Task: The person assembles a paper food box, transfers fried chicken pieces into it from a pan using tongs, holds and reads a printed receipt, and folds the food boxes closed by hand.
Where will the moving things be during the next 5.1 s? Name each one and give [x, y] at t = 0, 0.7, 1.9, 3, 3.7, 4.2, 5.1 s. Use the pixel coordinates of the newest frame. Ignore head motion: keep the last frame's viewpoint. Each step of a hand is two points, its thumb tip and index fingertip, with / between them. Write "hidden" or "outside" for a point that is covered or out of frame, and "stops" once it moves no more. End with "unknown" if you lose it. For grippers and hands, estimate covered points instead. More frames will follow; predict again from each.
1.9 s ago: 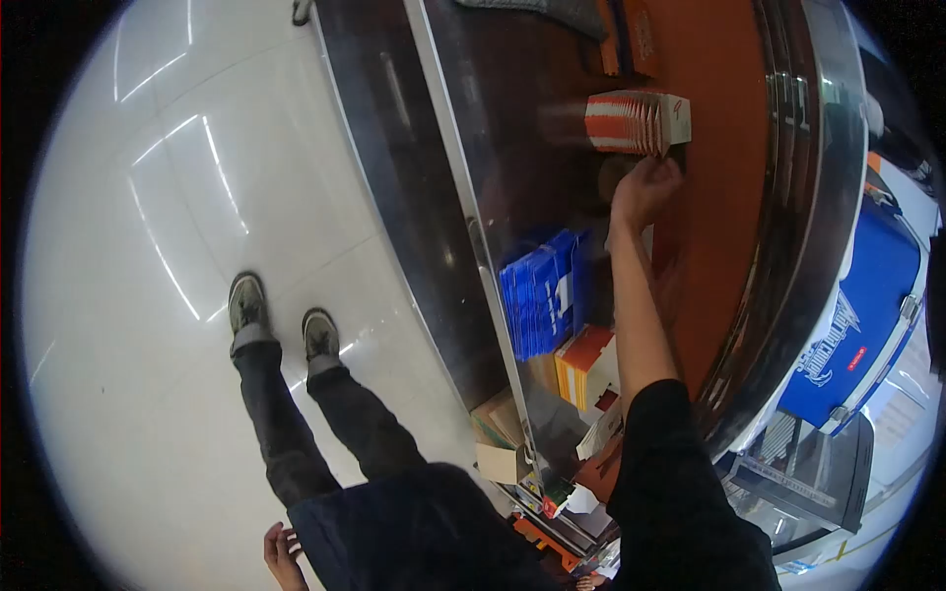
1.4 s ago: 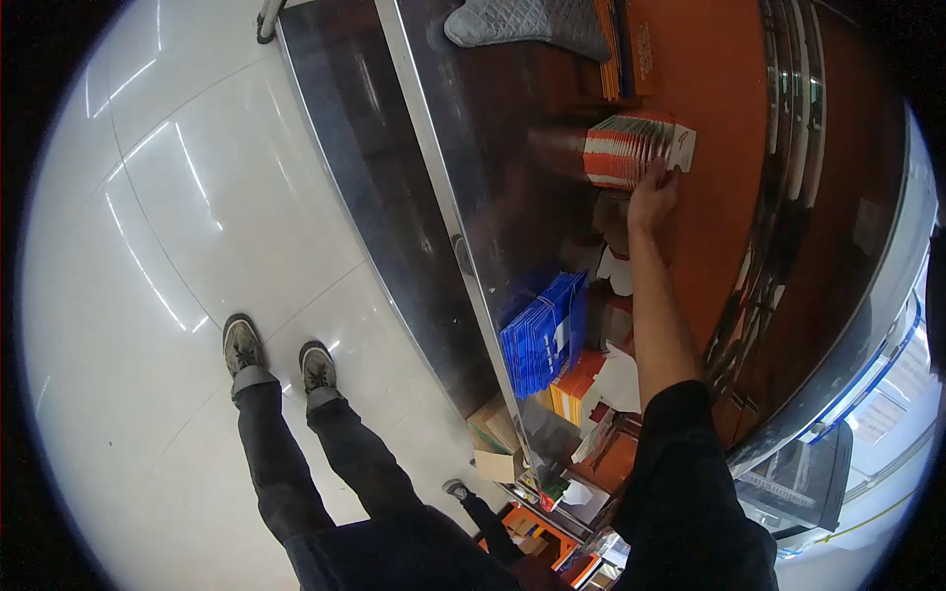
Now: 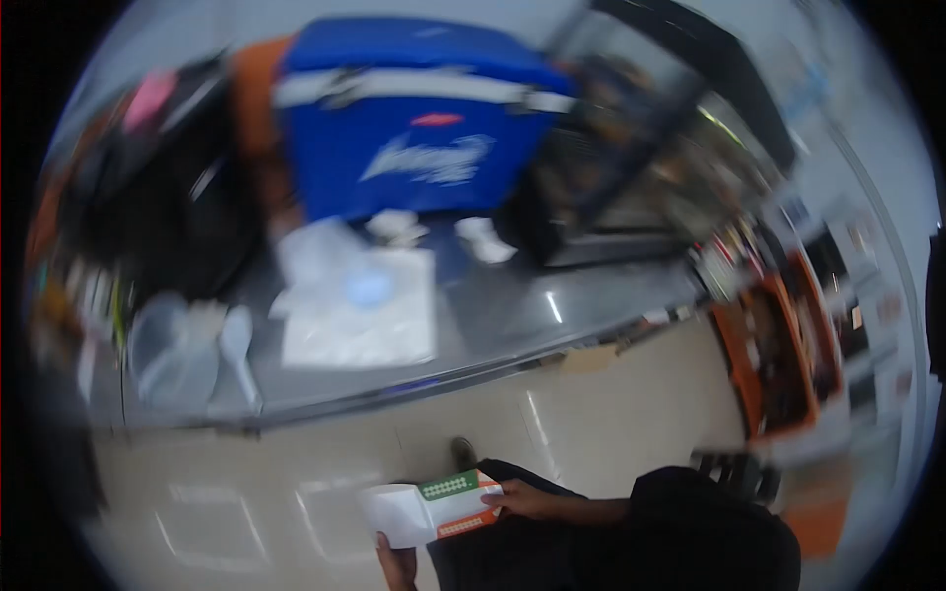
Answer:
white, orange and green paper food box: [429, 510] [668, 449] [774, 329] [762, 254] [759, 251] [762, 253] [764, 260]
green and orange sauce sachet: hidden hidden hidden hidden [751, 223] [746, 225] [771, 225]
left hand: [377, 537]/[385, 513] [657, 445]/[653, 424] [779, 319]/[771, 317] [763, 248]/[756, 248] [763, 241]/[756, 242] [766, 245]/[759, 246] [768, 258]/[759, 255]
right hand: [484, 499]/[476, 501] [689, 477]/[684, 466] [778, 335]/[774, 337] [778, 260]/[775, 260] [753, 223]/[752, 223] [746, 223]/[746, 222] [774, 225]/[773, 225]

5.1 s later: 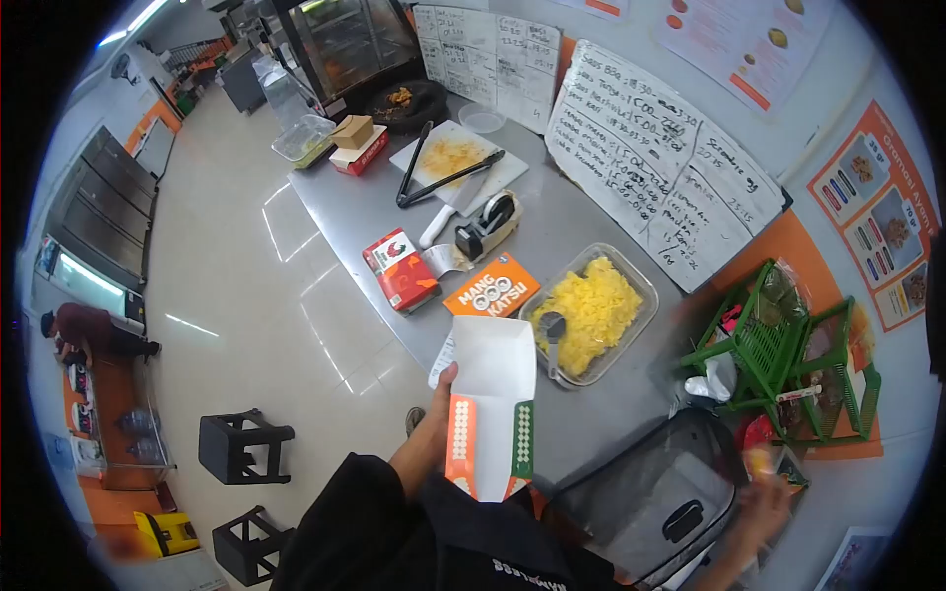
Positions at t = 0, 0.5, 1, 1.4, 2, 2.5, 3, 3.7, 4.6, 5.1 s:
white, orange and green paper food box: [491, 406] [288, 353] [257, 259] [259, 190] [284, 140] [295, 124] [299, 131] [300, 133] [301, 129] [313, 120]
black tongs: [433, 171] [433, 171] [431, 169] [446, 167] [426, 153] [387, 112] [378, 110] [385, 113] [391, 114] [355, 106]
fried chicken piece: hidden hidden hidden hidden [405, 99] [405, 99] [405, 99] [400, 97] [402, 102] [368, 91]
left hand: [453, 368]/[492, 367] [259, 322]/[299, 311] [230, 246]/[256, 244] [238, 179]/[260, 180] [271, 123]/[291, 131] [287, 111]/[307, 121] [291, 118]/[310, 128] [292, 119]/[311, 130] [293, 116]/[313, 126] [305, 105]/[326, 116]
right hand: [767, 479]/[767, 478] [333, 333]/[335, 337] [391, 175]/[430, 164] [405, 179]/[437, 168] [385, 158]/[407, 153] [354, 114]/[375, 105] [344, 109]/[364, 108] [355, 112]/[377, 105] [364, 115]/[380, 106] [327, 100]/[343, 90]

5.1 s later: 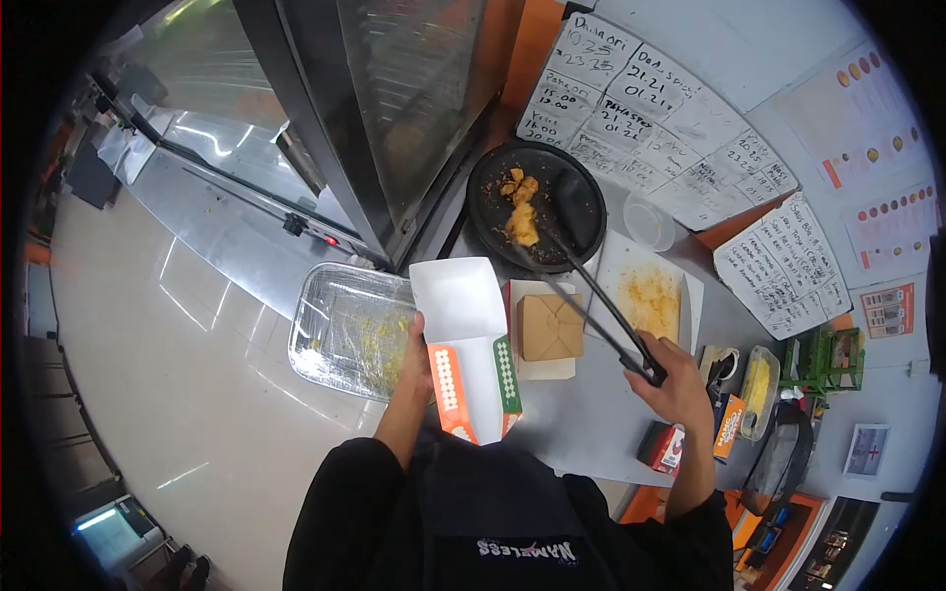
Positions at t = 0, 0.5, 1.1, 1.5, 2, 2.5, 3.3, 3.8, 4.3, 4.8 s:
white, orange and green paper food box: [466, 344] [465, 350] [463, 358] [451, 361] stops
black tongs: [596, 313] [547, 357] [551, 369] [601, 270] [573, 247] [583, 258] [580, 263] [579, 262] [571, 258] [580, 263]
fried chicken piece: [522, 225] [447, 295] [461, 326] [445, 330] [442, 344] stops
left hand: [415, 314]/[456, 303] [413, 321]/[448, 309] [409, 328]/[453, 313] [397, 335]/[445, 314] [393, 340]/[437, 328] [397, 339]/[439, 329] unknown
right hand: [634, 377]/[642, 334] [614, 419]/[609, 370] [626, 428]/[622, 371] [632, 322]/[643, 282] [598, 289]/[607, 256] [604, 308]/[616, 278] [603, 314]/[607, 293] [601, 312]/[604, 290] [593, 307]/[600, 280] [601, 317]/[606, 290]

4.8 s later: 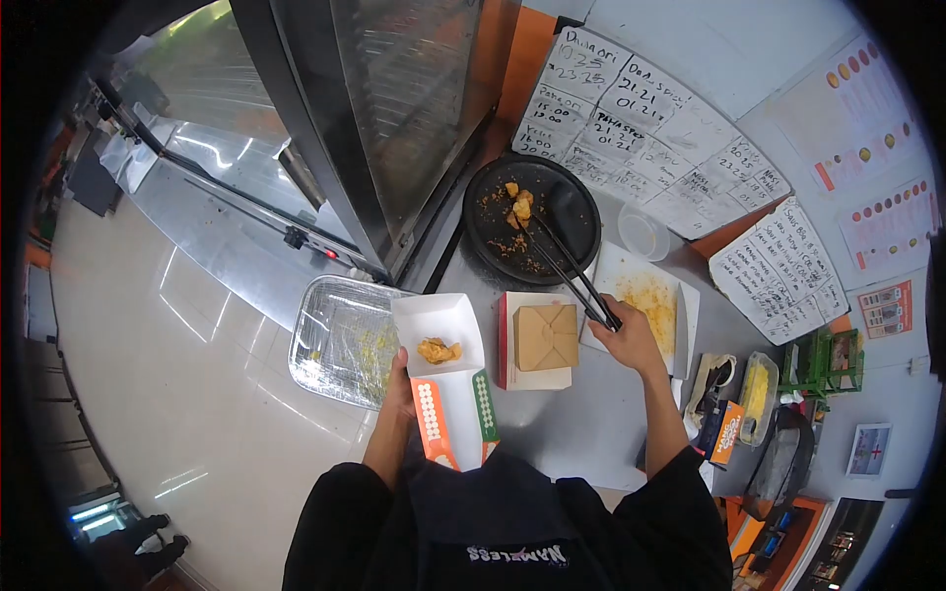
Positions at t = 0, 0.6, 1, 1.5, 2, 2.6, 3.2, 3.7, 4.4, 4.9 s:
white, orange and green paper food box: [445, 375] [463, 343] [457, 355] [445, 363] [449, 361] [459, 335] [453, 340] [450, 359] [474, 387] [492, 407]
black tongs: [573, 273] [557, 345] [538, 355] [570, 248] [569, 246] [571, 290] [540, 348] [564, 247] [538, 230] [549, 245]
fried chicken piece: [439, 350] [456, 317] [451, 327] [437, 338] [441, 337] [450, 311] [443, 313] [441, 332] [466, 355] [485, 372]
fried chicken piece: [520, 211] [454, 276] [427, 295] [412, 306] [420, 308] [426, 282] [416, 287] [415, 303] [445, 321] [468, 336]
fried chicken piece: [525, 197] [525, 197] [525, 197] [525, 197] [524, 200] [495, 212] [447, 288] [467, 310] [495, 338] [517, 359]
left hand: [396, 349]/[435, 337] [413, 315]/[454, 302] [405, 328]/[448, 311] [393, 339]/[431, 320] [395, 334]/[434, 321] [408, 307]/[446, 295] [400, 310]/[437, 296] [394, 332]/[434, 309] unknown
right hand: [595, 326]/[600, 300] [609, 411]/[611, 363] [599, 420]/[597, 370] [589, 293]/[602, 263] [591, 288]/[597, 265] [606, 356]/[607, 324] [601, 421]/[601, 369] [584, 297]/[595, 270] [562, 282]/[585, 246] [515, 362]/[511, 346]

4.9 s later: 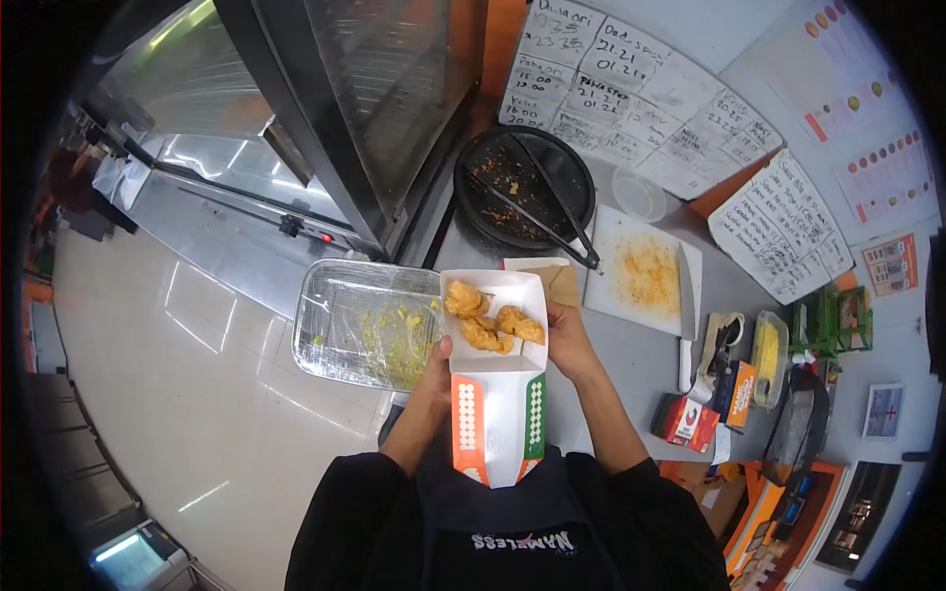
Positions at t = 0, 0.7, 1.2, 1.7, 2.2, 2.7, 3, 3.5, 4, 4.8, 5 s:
white, orange and green paper food box: [495, 372] [486, 375] [516, 381] [613, 424] [641, 405] [641, 391] [644, 397] [633, 404] [624, 425] [620, 435] [623, 436]
fried chicken piece: [485, 335] [475, 339] [508, 344] [592, 413] [629, 409] [632, 412] [639, 409] [629, 415] hidden hidden hidden
fried chicken piece: [466, 300] [457, 307] [489, 309] [569, 400] [611, 416] [629, 424] hidden hidden hidden hidden hidden
fried chicken piece: [519, 324] [508, 325] [541, 334] [616, 393] [632, 392] [624, 397] hidden hidden hidden hidden hidden
green and orange sauce sachet: hidden [480, 367] [520, 369] [609, 420] [640, 399] [640, 384] hidden hidden hidden hidden hidden
left hand: [448, 338]/[484, 326] [435, 347]/[483, 329] [474, 349]/[514, 340] [574, 430]/[581, 389] [621, 434]/[603, 403] [627, 409]/[606, 390] [634, 389]/[616, 362] [618, 400]/[616, 381] [593, 421]/[603, 397] [609, 431]/[600, 406] [608, 432]/[599, 407]
right hand: [516, 324]/[511, 309] [502, 376]/[496, 366] [555, 441]/[553, 403] [645, 443]/[660, 403] [647, 418]/[640, 411] [650, 400]/[659, 377] [656, 404]/[666, 372] [651, 408]/[655, 387] [660, 417]/[651, 409] [642, 432]/[641, 412] [650, 434]/[646, 412]

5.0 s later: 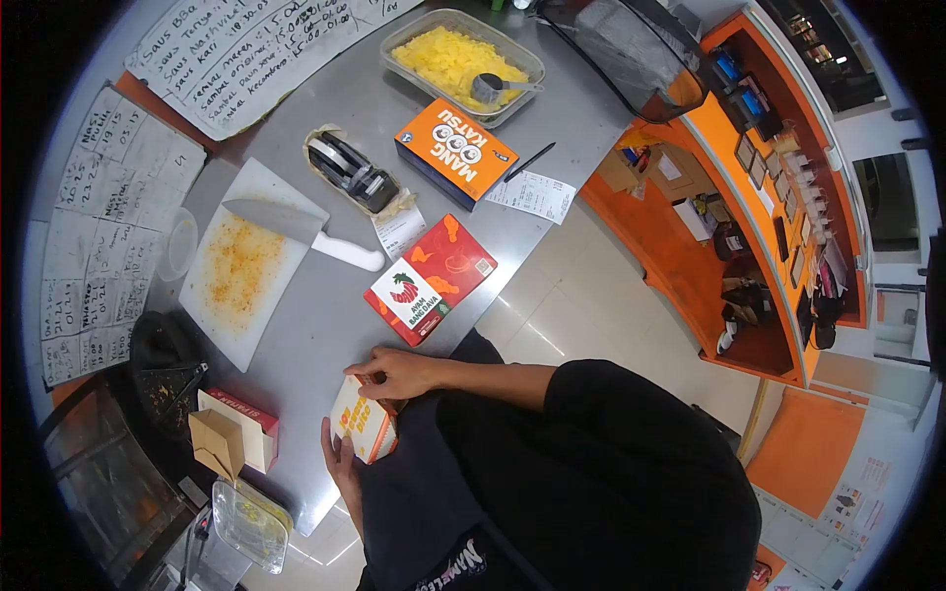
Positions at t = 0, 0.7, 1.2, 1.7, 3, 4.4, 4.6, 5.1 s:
white, orange and green paper food box: [365, 417] [357, 405] [355, 406] [350, 405] [353, 405] [361, 397] [352, 385] [352, 385]
red printed food box: [430, 281] [430, 281] [430, 281] [428, 279] [424, 309] [381, 334] [375, 391] hidden
left hand: [345, 439]/[328, 419] [343, 430]/[335, 410] [335, 432]/[344, 418] [330, 429]/[340, 415] [326, 424]/[342, 414] [323, 443]/[336, 427] [321, 458]/[334, 437] [288, 565]/[281, 545]
right hand: [366, 396]/[348, 375] [365, 394]/[375, 378] [376, 396]/[373, 378] [466, 260]/[471, 236] [472, 315]/[429, 259] [408, 344]/[368, 281] [348, 384]/[300, 338] [247, 501]/[218, 485]

